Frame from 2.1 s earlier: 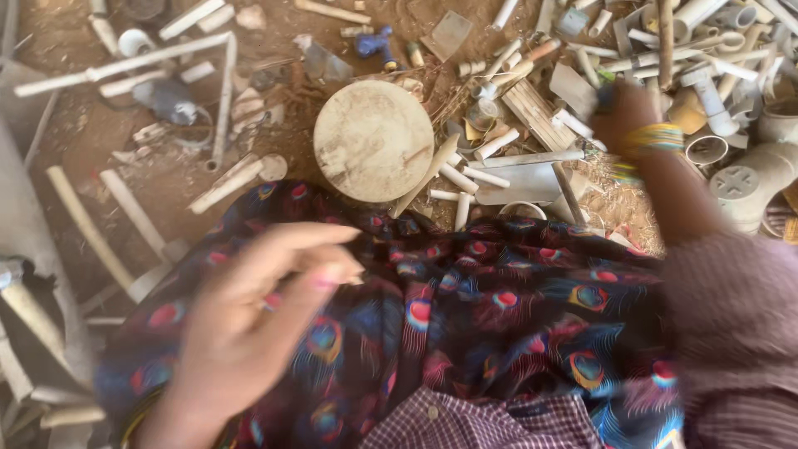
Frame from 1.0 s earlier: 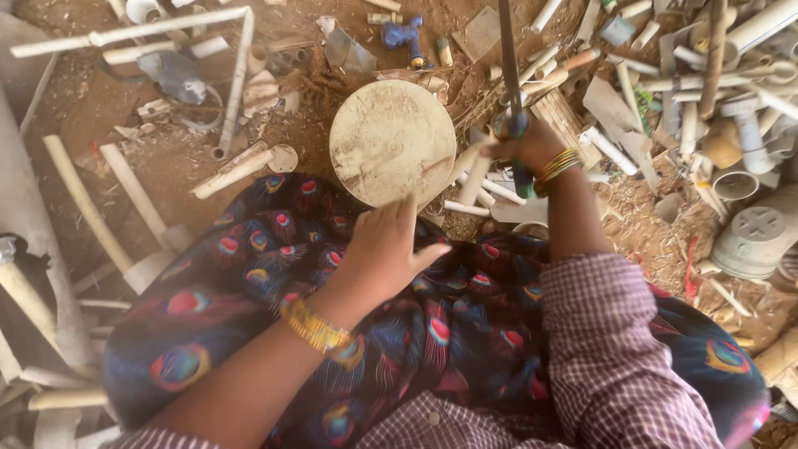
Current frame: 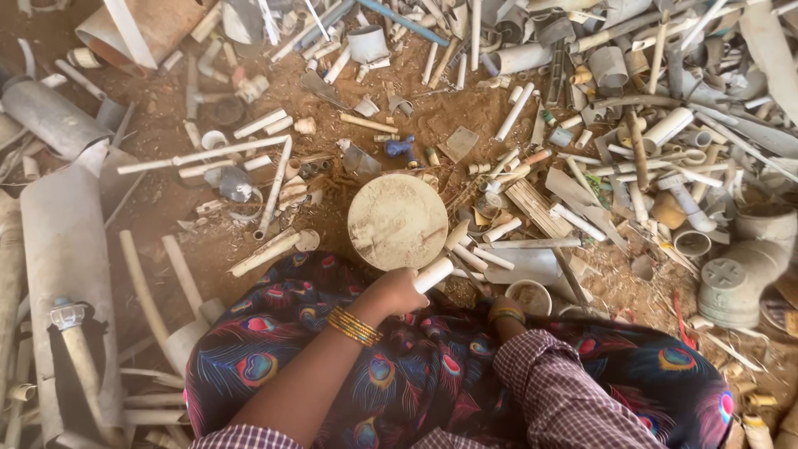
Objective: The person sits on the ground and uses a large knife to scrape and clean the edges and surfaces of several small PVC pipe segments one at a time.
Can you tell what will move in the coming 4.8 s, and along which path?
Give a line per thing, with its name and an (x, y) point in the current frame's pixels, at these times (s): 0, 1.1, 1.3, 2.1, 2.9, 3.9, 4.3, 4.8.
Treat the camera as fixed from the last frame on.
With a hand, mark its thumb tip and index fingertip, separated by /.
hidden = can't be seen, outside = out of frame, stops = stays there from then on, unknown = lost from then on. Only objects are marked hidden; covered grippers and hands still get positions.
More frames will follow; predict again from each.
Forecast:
large knife with blue-green handle: hidden hidden (399, 225) hidden (434, 194) (449, 217) (487, 221) (444, 238)
short white PVC pipe: (430, 277) (401, 219) (408, 222) (427, 223) (426, 222) (431, 219) (422, 217) (423, 227)
left hand: (424, 304)/(414, 290) (409, 244)/(401, 223) (413, 243)/(404, 229) (416, 246)/(411, 217) (424, 244)/(415, 214) (409, 231)/(435, 229) (398, 224)/(430, 222) (400, 231)/(430, 237)
right hand: (489, 308)/(499, 293) (455, 266)/(455, 256) (451, 273)/(453, 271) (461, 259)/(462, 268) (461, 252)/(461, 253) (459, 257)/(460, 256) (471, 237)/(473, 235) (442, 268)/(448, 266)

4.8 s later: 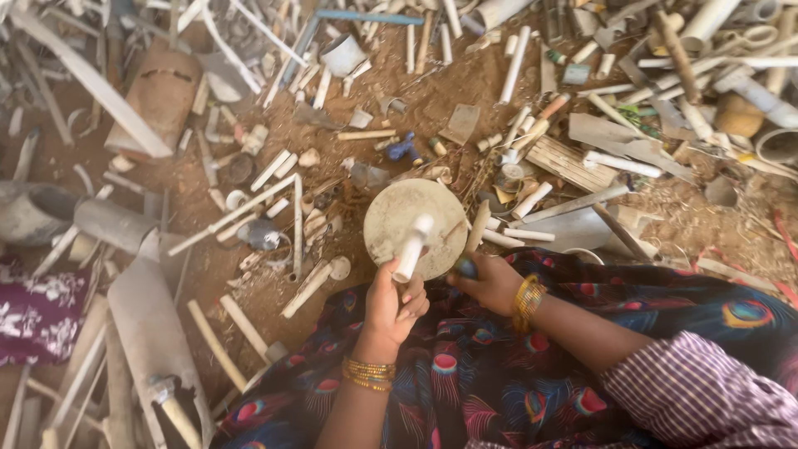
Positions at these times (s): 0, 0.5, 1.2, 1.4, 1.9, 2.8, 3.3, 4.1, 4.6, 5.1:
large knife with blue-green handle: (449, 247) (555, 162) (484, 203) (485, 198) (491, 150) (376, 349) (443, 228) (444, 241) (434, 269) (438, 259)
orange-stained split pipe strip: (476, 233) (476, 233) (476, 233) (476, 233) (463, 237) (427, 245) (414, 247) (392, 213) (406, 207) (397, 210)
left hand: (394, 258)/(428, 255) (220, 297)/(247, 275) (302, 258)/(334, 234) (319, 244)/(347, 227) (357, 256)/(368, 248) (363, 322)/(391, 319) (367, 288)/(376, 275) (353, 269)/(357, 255) stops
right hand: (454, 280)/(463, 274) (533, 199)/(544, 206) (477, 238)/(490, 239) (482, 237)/(491, 236) (482, 190)/(494, 187) (436, 286)/(422, 281) (482, 282)/(506, 272) (487, 277)/(495, 263) (489, 286)/(492, 273) (486, 283)/(490, 270)

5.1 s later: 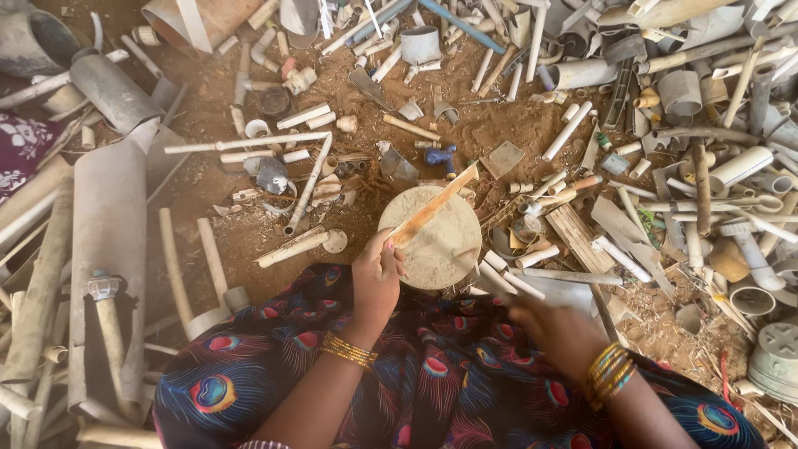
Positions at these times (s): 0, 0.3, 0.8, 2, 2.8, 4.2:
large knife with blue-green handle: (471, 268) (468, 273) (477, 293) (529, 238) (472, 259) (478, 235)
orange-stained split pipe strip: (431, 207) (431, 207) (435, 207) (451, 208) (456, 213) (452, 218)
right hand: (514, 309)/(514, 299) (514, 311)/(516, 302) (509, 315)/(510, 302) (548, 287)/(549, 280) (504, 294)/(512, 280) (486, 292)/(491, 285)

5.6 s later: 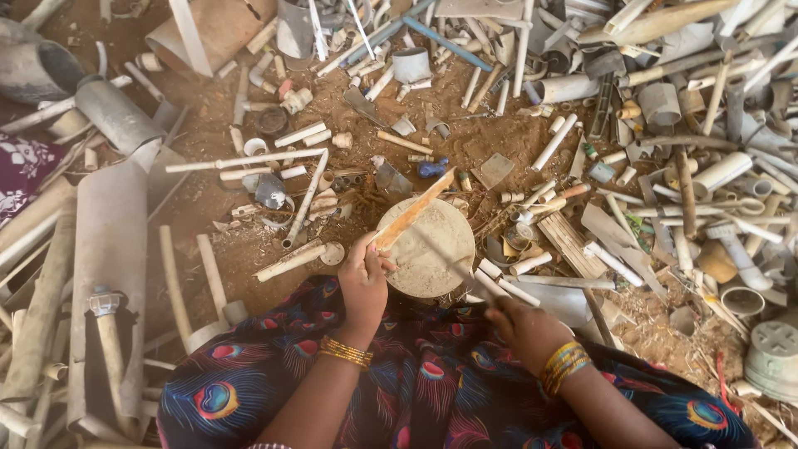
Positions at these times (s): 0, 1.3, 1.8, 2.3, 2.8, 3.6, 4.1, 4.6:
large knife with blue-green handle: (459, 269) (468, 263) (507, 237) (448, 259) (457, 253) (489, 262) (476, 259) (524, 209)
orange-stained split pipe strip: (411, 213) (424, 211) (423, 218) (434, 225) (431, 223) (426, 229) (428, 236) (265, 246)
left hand: (374, 247)/(380, 233) (370, 246)/(378, 235) (373, 250)/(382, 239) (382, 253)/(388, 245) (378, 253)/(384, 245) (377, 254)/(385, 246) (387, 254)/(394, 251) (261, 278)/(266, 267)
right hand: (487, 322)/(495, 312) (511, 313)/(519, 295) (521, 296)/(530, 287) (498, 311)/(505, 299) (487, 309)/(495, 298) (493, 292)/(509, 273) (482, 304)/(487, 298) (518, 268)/(517, 262)

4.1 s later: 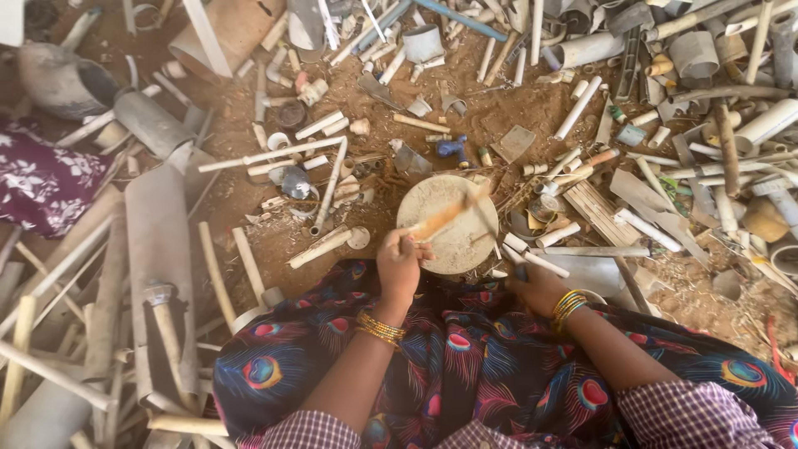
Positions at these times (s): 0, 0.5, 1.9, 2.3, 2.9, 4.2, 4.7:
large knife with blue-green handle: (496, 234) (539, 180) hidden (569, 248) (489, 212) (441, 271) (453, 265)
orange-stained split pipe strip: (446, 216) (293, 238) hidden hidden hidden hidden hidden
long bent white pipe with elbow joint: (343, 140) (343, 140) (343, 140) (347, 110) (481, 99) (476, 208) (488, 209)
left hand: (408, 236)/(415, 232) (293, 267)/(296, 257) (344, 234)/(326, 225) (319, 199)/(313, 199) (331, 196)/(337, 199) (406, 216)/(403, 226) (405, 210)/(405, 222)
right hand: (505, 278)/(511, 272) (537, 239)/(536, 233) (581, 284)/(585, 271) (553, 290)/(560, 270) (516, 292)/(518, 257) (456, 297)/(451, 289) (464, 285)/(450, 289)

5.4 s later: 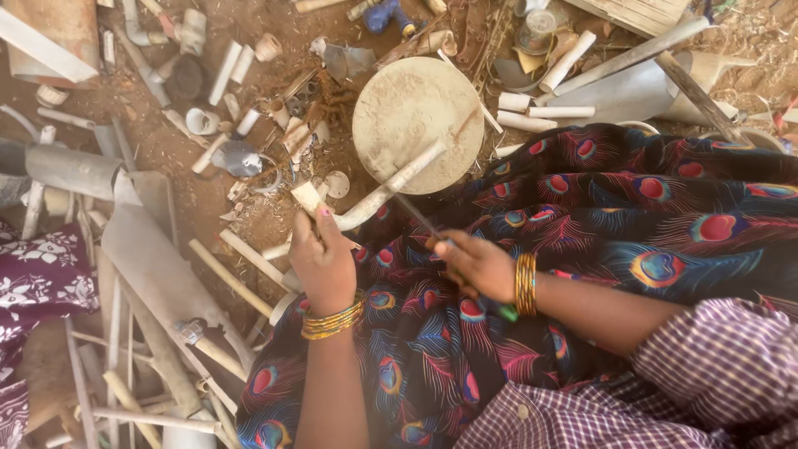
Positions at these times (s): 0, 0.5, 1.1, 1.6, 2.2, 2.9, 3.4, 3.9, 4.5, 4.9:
large knife with blue-green handle: (414, 215) (408, 225) (385, 200) (387, 204) (423, 207) (409, 213) (399, 215) (419, 216) (413, 216) (392, 207)
long bent white pipe with elbow joint: (440, 147) (445, 174) (426, 144) (427, 150) (427, 146) (440, 155) (438, 159) (438, 158) (437, 152) (436, 143)
left hand: (326, 209)/(329, 221) (341, 209)/(324, 216) (354, 209)/(365, 245) (349, 210)/(365, 251) (355, 207)/(365, 249) (356, 218)/(361, 237) (358, 217)/(356, 242) (354, 219)/(350, 244) (357, 212)/(360, 236) (360, 211)/(372, 239)
right hand: (440, 246)/(431, 250) (434, 254)/(424, 256) (428, 251)/(427, 262) (428, 250)/(432, 243) (436, 234)/(446, 233) (432, 240)/(444, 241) (429, 243)/(440, 247) (430, 247)/(442, 248) (429, 240)/(434, 251) (428, 243)/(436, 243)

